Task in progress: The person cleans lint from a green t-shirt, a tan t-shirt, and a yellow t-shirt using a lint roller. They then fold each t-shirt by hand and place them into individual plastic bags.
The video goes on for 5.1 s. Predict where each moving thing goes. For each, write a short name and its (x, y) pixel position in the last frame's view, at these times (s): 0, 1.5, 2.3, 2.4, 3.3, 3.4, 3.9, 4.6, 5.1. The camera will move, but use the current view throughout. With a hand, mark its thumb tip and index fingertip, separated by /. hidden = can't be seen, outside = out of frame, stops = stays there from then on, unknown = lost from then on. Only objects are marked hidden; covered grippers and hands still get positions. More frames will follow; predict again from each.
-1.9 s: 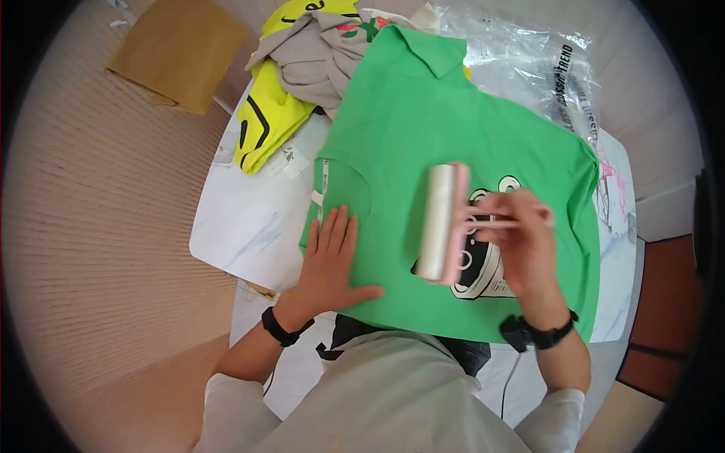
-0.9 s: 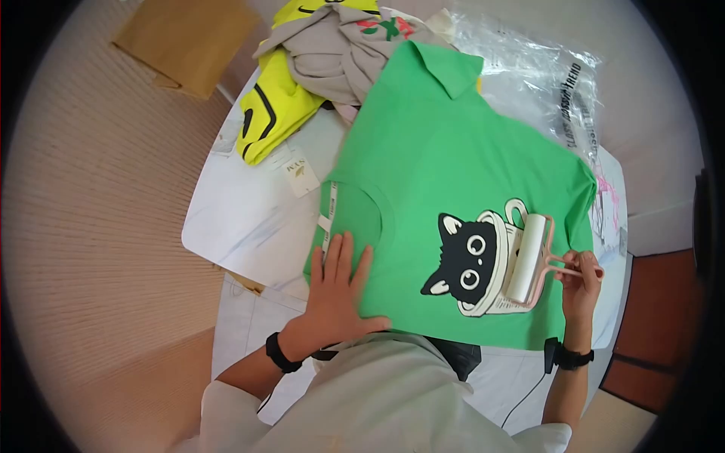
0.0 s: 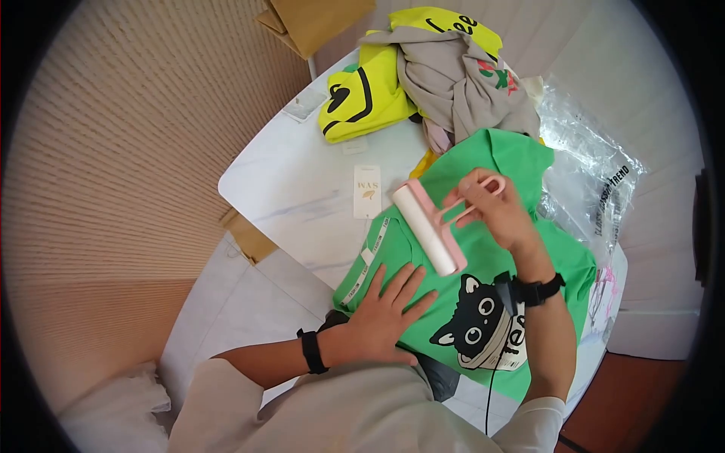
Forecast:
green t-shirt with cat print: (476, 266) (460, 288) (469, 281) (463, 283) (460, 281) (462, 280) (461, 279) (462, 279) (467, 281)
pink lint roller: (439, 222) (501, 267) (528, 261) (512, 278) (505, 291) stops
left hand: (414, 359)/(434, 292) (414, 275)/(438, 231) (447, 225)/(454, 202) (458, 199)/(464, 183) (466, 182)/(472, 177) (471, 175)/(476, 172) (457, 189)/(465, 184) (461, 187)/(473, 187) (501, 159)/(504, 151)
right hand: (462, 183)/(455, 193) (547, 244)/(537, 249) (570, 241)/(556, 247) (559, 256)/(544, 262) (539, 274)/(528, 282) stops

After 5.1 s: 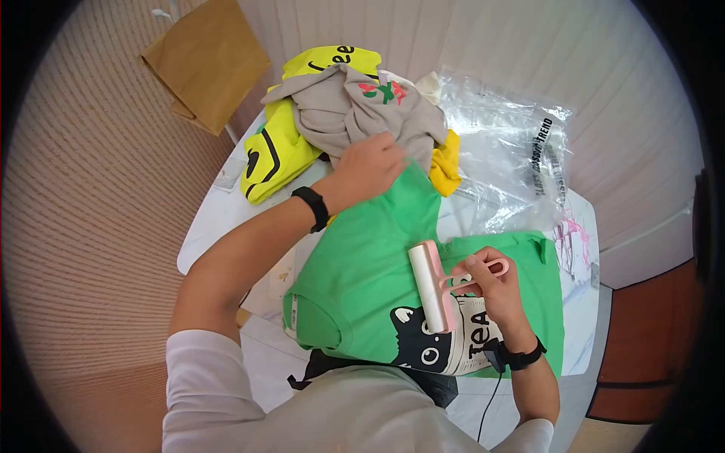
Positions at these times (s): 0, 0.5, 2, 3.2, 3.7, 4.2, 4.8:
green t-shirt with cat print: (408, 288) (410, 292) (425, 288) (440, 291) (436, 295) (442, 272) (417, 297)
pink lint roller: (443, 284) (387, 236) (478, 275) (526, 317) (521, 337) (393, 292) (518, 317)
left hand: (401, 168)/(402, 160) (399, 146)/(395, 135) (375, 244)/(369, 198) (388, 273)/(392, 221) (388, 282)/(401, 218) (332, 336)/(327, 255) (328, 335)/(326, 253)
right hand: (470, 256)/(465, 266) (408, 199)/(404, 207) (518, 255)/(509, 262) (571, 316)/(559, 321) (568, 341)/(554, 341) (431, 272)/(416, 280) (563, 306)/(555, 312)

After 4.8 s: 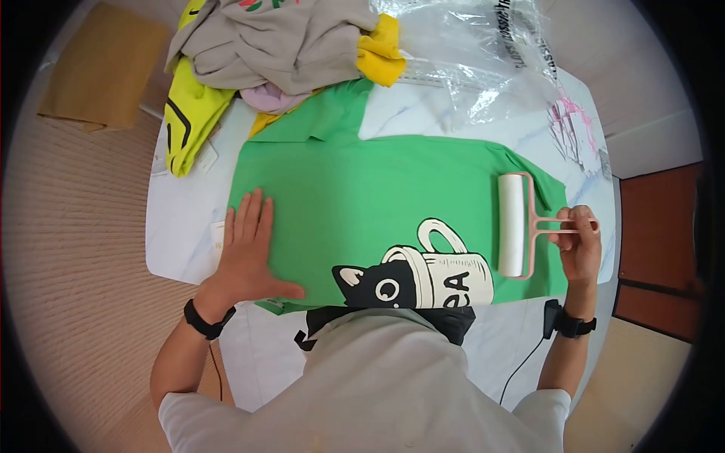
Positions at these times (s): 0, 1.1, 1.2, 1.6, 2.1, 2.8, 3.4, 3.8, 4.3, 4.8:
green t-shirt with cat print: (391, 221) (405, 223) (405, 221) (406, 218) (406, 208) hidden hidden (409, 208) stops
pink lint roller: (527, 225) (569, 223) (569, 223) (551, 216) (552, 203) (540, 243) (492, 254) (563, 243) (510, 256) (581, 242)
left hand: (298, 294)/(265, 200) (312, 281)/(311, 181) (304, 272)/(306, 174) (293, 239)/(308, 143) (308, 234)/(325, 145) unknown
right hand: (581, 209)/(572, 216) (615, 207)/(608, 217) (620, 206)/(610, 217) (601, 188)/(591, 202) (603, 181)/(585, 190) (563, 220)/(557, 234) (532, 241)/(532, 249) (606, 229)/(598, 234) (550, 242)/(548, 248) (613, 229)/(606, 236)

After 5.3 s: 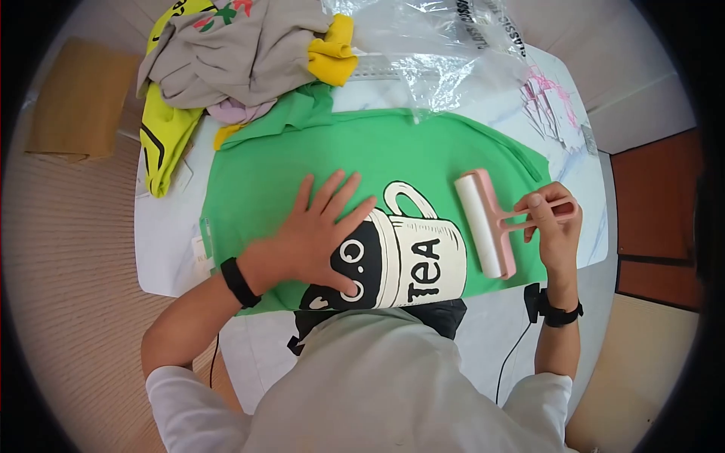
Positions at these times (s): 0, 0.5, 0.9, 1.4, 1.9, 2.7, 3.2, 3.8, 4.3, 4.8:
green t-shirt with cat print: (379, 204) (381, 217) (391, 222) (387, 227) (391, 227) (396, 226) (390, 225) (367, 131) (349, 132) (377, 185)
pink lint roller: (496, 222) (529, 249) (408, 206) (548, 192) (513, 204) (595, 170) (571, 195) hidden hidden (626, 231)
left hand: (351, 289)/(370, 201) (373, 315)/(379, 233) (324, 279)/(316, 187) (318, 284)/(308, 193) unknown
right hand: (532, 195)/(532, 205) (562, 230)/(560, 238) (428, 164)/(429, 174) (586, 170)/(578, 175) (549, 173)/(544, 182) (585, 162)/(578, 152) (539, 167)/(536, 164) unknown

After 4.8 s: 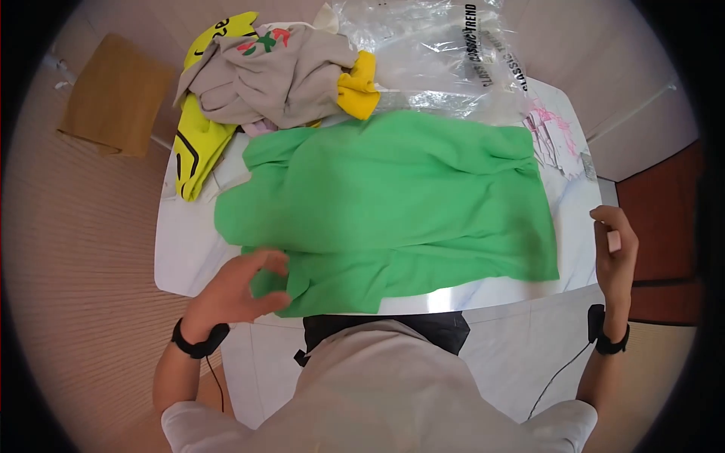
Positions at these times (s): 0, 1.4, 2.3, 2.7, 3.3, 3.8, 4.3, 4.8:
green t-shirt with cat print: (391, 204) (366, 221) (377, 198) (379, 193) (393, 192) (385, 203) (376, 204) (375, 204)
pink lint roller: (614, 240) (511, 223) (510, 158) (540, 175) (592, 244) (596, 245) (594, 245) (579, 237)
left hand: (284, 298)/(286, 268) (305, 332)/(301, 299) (323, 234)/(307, 176) (315, 245)/(299, 196) (301, 271)/(297, 229) (298, 285)/(294, 239) (294, 344)/(304, 322) (355, 335)/(353, 330)
right hand: (600, 225)/(596, 220) (459, 240)/(440, 225) (439, 161)/(424, 145) (486, 169)/(471, 151) (553, 239)/(539, 215) (562, 234)/(547, 209) (559, 229)/(546, 204) (554, 223)/(546, 200)

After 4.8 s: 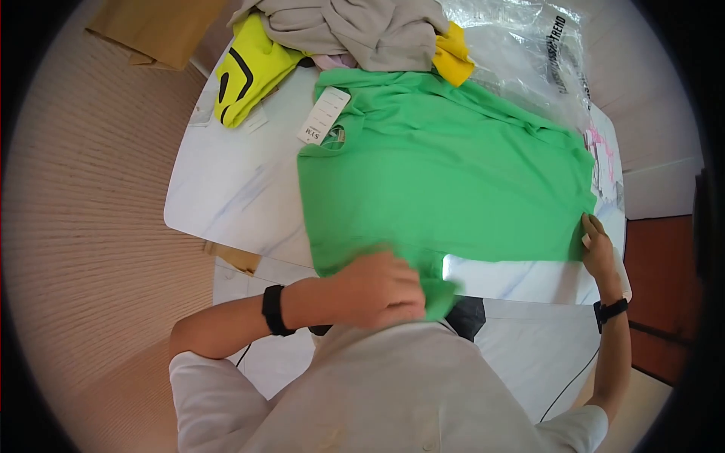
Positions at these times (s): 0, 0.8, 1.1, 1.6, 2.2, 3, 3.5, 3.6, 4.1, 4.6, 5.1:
green t-shirt with cat print: (442, 176) (429, 204) (401, 199) (379, 184) (385, 205) (402, 167) (405, 176) (406, 180) (413, 173) (407, 161) (420, 163)
pink lint roller: (606, 258) (342, 191) (316, 159) (277, 210) (332, 138) (421, 116) (305, 167) (305, 178) (296, 173) (272, 263) (274, 248)
left hand: (412, 311)/(410, 305) (359, 297)/(362, 252) (354, 291)/(350, 269) (350, 287)/(344, 278) (335, 240)/(334, 201) (339, 140)/(347, 102) (331, 131)/(344, 109) (331, 128)/(345, 104) (334, 120)/(345, 97) (339, 116)/(351, 95) (338, 116)/(352, 93)
right hand: (588, 239)/(585, 215) (339, 151)/(346, 173) (301, 95)/(315, 118) (262, 162)/(282, 174) (347, 52)/(352, 84) (435, 54)/(436, 81) (305, 83)/(312, 119) (303, 96)/(310, 130) (287, 98)/(300, 124) (256, 218)/(274, 238) (268, 205)/(278, 220)

